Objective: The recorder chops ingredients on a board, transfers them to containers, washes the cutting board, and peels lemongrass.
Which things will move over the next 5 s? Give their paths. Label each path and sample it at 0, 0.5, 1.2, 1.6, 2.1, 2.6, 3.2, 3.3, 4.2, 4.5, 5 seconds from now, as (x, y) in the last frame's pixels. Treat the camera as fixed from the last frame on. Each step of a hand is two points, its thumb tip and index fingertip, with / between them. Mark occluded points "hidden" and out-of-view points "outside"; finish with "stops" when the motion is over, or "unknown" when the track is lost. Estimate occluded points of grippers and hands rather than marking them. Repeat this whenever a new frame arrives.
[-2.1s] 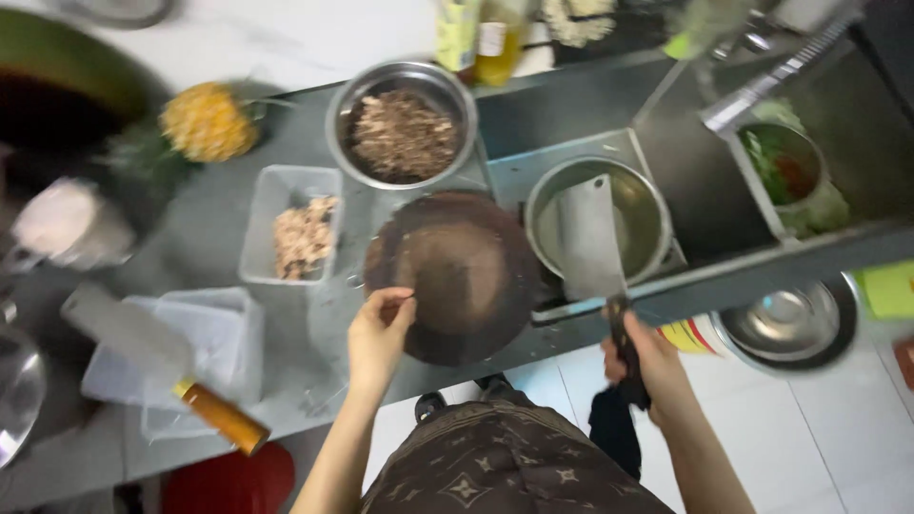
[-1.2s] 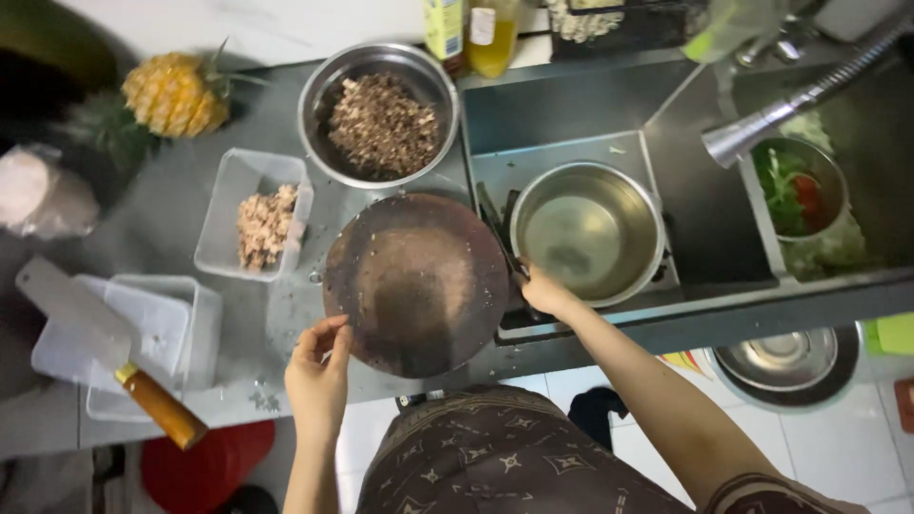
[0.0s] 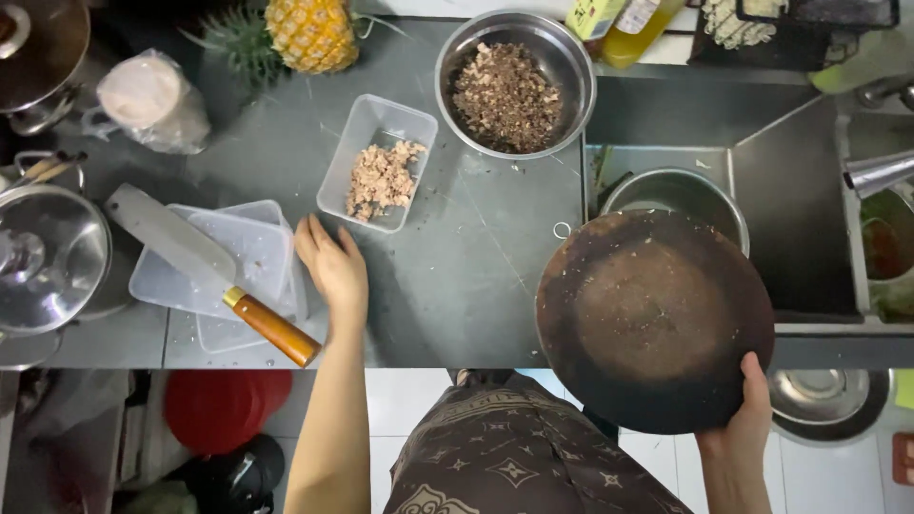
round wooden cutting board: (654, 320) (663, 333) (692, 354) (727, 351) (778, 320) (820, 290) (878, 302) (872, 299) (833, 297) (805, 280) (764, 227)
left hand: (340, 232)/(311, 217) (515, 255)/(493, 217) (453, 234)/(425, 206) (474, 170)/(442, 142) (567, 214)/(544, 179) (374, 284)/(365, 264) (638, 213)/(634, 194) (603, 215)/(602, 202) (651, 253)/(654, 250) (637, 266)/(654, 284) (654, 266)/(656, 280)
right hand: (751, 356)/(733, 331) (764, 390)/(742, 361) (791, 422)/(770, 390) (815, 427)/(795, 394) (852, 376)/(825, 346) (876, 330)/(837, 303) outside/(878, 297) outside/(878, 301) (887, 311)/(843, 299) (821, 284)/(781, 277) (867, 117)/(913, 96)

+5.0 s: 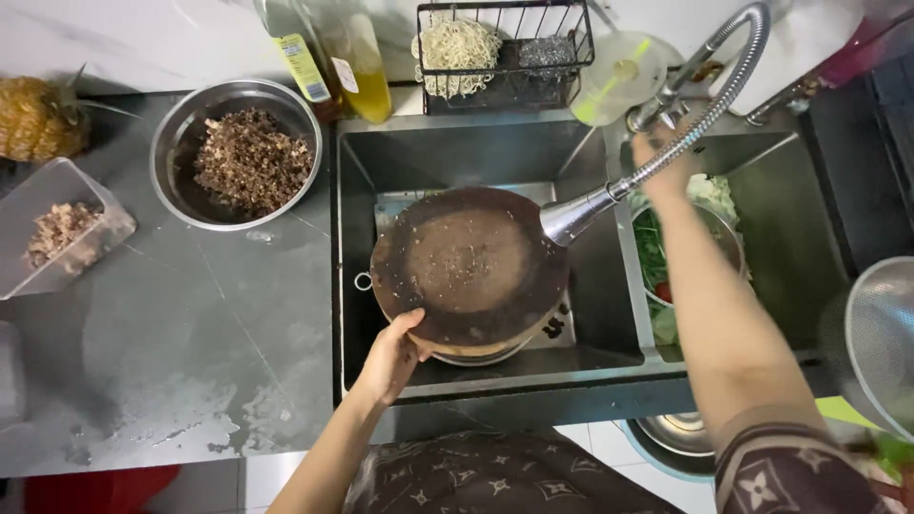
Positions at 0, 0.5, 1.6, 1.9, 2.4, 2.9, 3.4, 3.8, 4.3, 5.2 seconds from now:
round wooden cutting board: (468, 268) (476, 269) (649, 276) (613, 281) (538, 283) (529, 276) (491, 236) (441, 227) (455, 261) (530, 232)
left hand: (415, 313)/(423, 326) (430, 310)/(435, 328) (529, 233)/(530, 230) (546, 221)/(540, 202) (547, 220)/(548, 190) (520, 225)/(505, 184) (406, 244)/(441, 235) (404, 251)/(406, 235) (405, 266)/(415, 254) (426, 255)/(464, 247)
right hand: (636, 139)/(675, 115) (622, 161)/(647, 124) (712, 313)/(717, 290) (680, 314)/(683, 296) (606, 296)/(609, 270) (593, 292)/(590, 272) (586, 228)/(558, 224) (462, 284)/(477, 250) (461, 268)/(470, 226) (602, 242)/(605, 226)

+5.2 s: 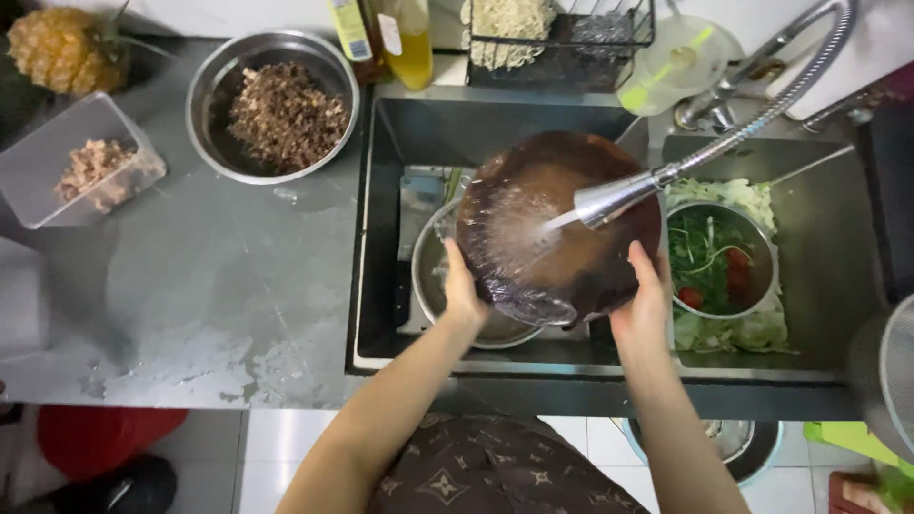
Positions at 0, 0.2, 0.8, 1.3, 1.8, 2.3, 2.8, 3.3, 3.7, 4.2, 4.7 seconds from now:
round wooden cutting board: (558, 228) (563, 234) (584, 259) (594, 281) (589, 280) (650, 285) (592, 271) (495, 234) (404, 275) (259, 313) (258, 298)
left hand: (447, 240)/(487, 235) (446, 239)/(475, 236) (236, 233)/(186, 221) (213, 164)/(169, 130) (358, 220)/(323, 190) (533, 230)/(539, 229) (521, 209)/(530, 230) (463, 231)/(451, 211) (346, 279)/(337, 272) (183, 366)/(179, 345) (191, 346)/(159, 350)
right hand: (634, 247)/(639, 230) (642, 261)/(648, 238) (657, 285)/(663, 264) (662, 302)/(678, 274) (662, 310)/(665, 287) (734, 337)/(741, 314) (684, 304)/(674, 288) (570, 231)/(562, 236) (537, 237)/(533, 230) (527, 237)/(523, 234) (535, 235)/(530, 232)

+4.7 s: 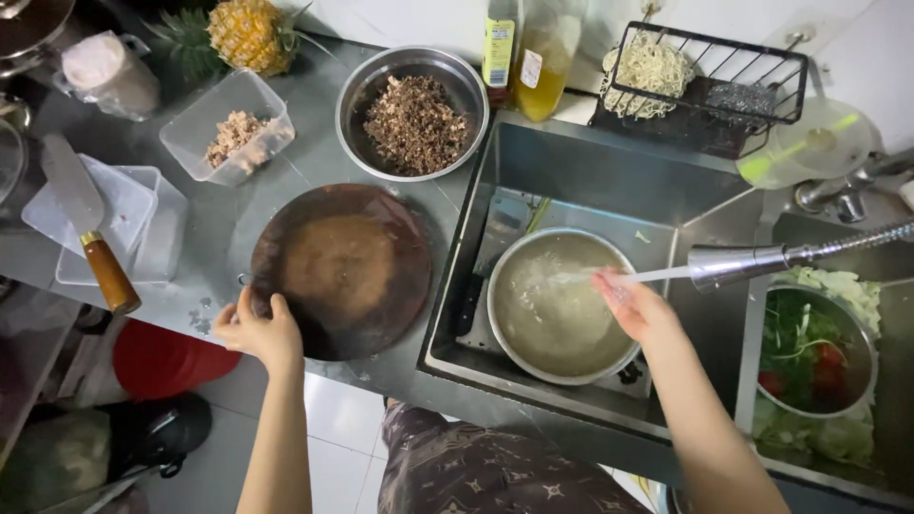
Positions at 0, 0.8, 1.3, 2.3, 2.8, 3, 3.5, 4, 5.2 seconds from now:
lemongrass stalk: (537, 214) (537, 214) (537, 214) (537, 214) (537, 214) (537, 214) (537, 214) (537, 214) (505, 293)
chrome faucet handle: (848, 206) (848, 206) (856, 189) (817, 194) stops
left hand: (278, 299)/(252, 296) (629, 236)/(637, 250) (607, 272)/(602, 269) (414, 309)/(368, 249) (407, 305)/(356, 247) (408, 306)/(358, 249) (404, 305)/(356, 247) (409, 304)/(364, 247) (487, 300)/(492, 288)
right hand: (615, 277)/(610, 273) (680, 278)/(672, 275) (776, 192)/(753, 197) (478, 309)/(476, 304) (465, 301)/(458, 311) (476, 300)/(468, 310) (516, 314)/(520, 323) (504, 293)/(508, 303) (491, 297)/(505, 277)

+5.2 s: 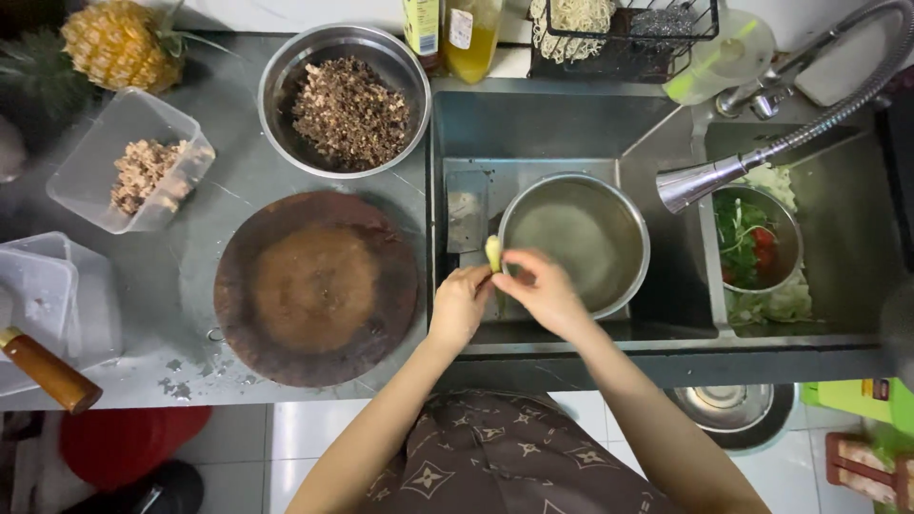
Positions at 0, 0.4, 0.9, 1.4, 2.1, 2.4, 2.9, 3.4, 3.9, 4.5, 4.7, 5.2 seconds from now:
lemongrass stalk: (496, 268) (498, 263) (493, 271) (484, 243) (479, 256) (478, 259) (509, 255) (486, 267) (450, 251) (455, 263) (470, 263) (427, 279)
left hand: (493, 283)/(494, 270) (477, 281)/(479, 278) (487, 298)/(480, 295) (466, 274)/(469, 271) (467, 259)/(465, 257) (474, 265)/(470, 263) (471, 278)/(469, 277) (492, 282)/(481, 255) (458, 262)/(447, 244) (464, 284)/(455, 271) (478, 281)/(469, 278) (437, 285)/(436, 274)
right hand: (498, 281)/(505, 255) (495, 282)/(500, 275) (504, 267)/(507, 267) (492, 192)/(493, 192) (487, 239)/(475, 231) (485, 273)/(480, 259) (505, 266)/(513, 263) (495, 284)/(491, 276) (486, 296)/(483, 291) (508, 240)/(504, 238) (503, 241)/(502, 240) (483, 282)/(478, 275)

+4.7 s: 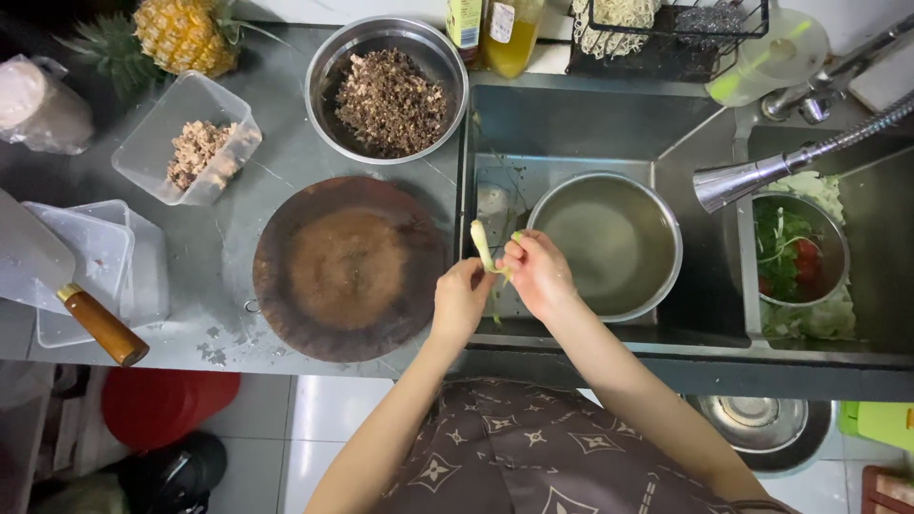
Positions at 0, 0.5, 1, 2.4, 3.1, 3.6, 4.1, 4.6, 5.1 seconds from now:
black-handled cleaver: (493, 211) (493, 211) (493, 211) (477, 200) (478, 215) stops
lemongrass stalk: (487, 260) (442, 270) (436, 288) (456, 290) (461, 285) (453, 272) (473, 273) (476, 254) (492, 267)
small dark knife: hidden hidden hidden hidden hidden hidden (528, 287) (490, 263) (490, 275)
left hand: (493, 274)/(484, 271) (452, 275)/(452, 265) (445, 296)/(443, 285) (463, 299)/(463, 291) (469, 295)/(468, 286) (459, 275)/(455, 264) (470, 262)/(466, 246) (481, 269)/(482, 241) (489, 285)/(497, 261)
right hand: (520, 237)/(519, 236) (500, 280)/(494, 273) (503, 219)/(507, 215) (494, 252)/(490, 243) (484, 309)/(502, 308) (492, 289)/(490, 294) (538, 308)/(535, 281) (517, 283)/(507, 267) (503, 296)/(491, 246)

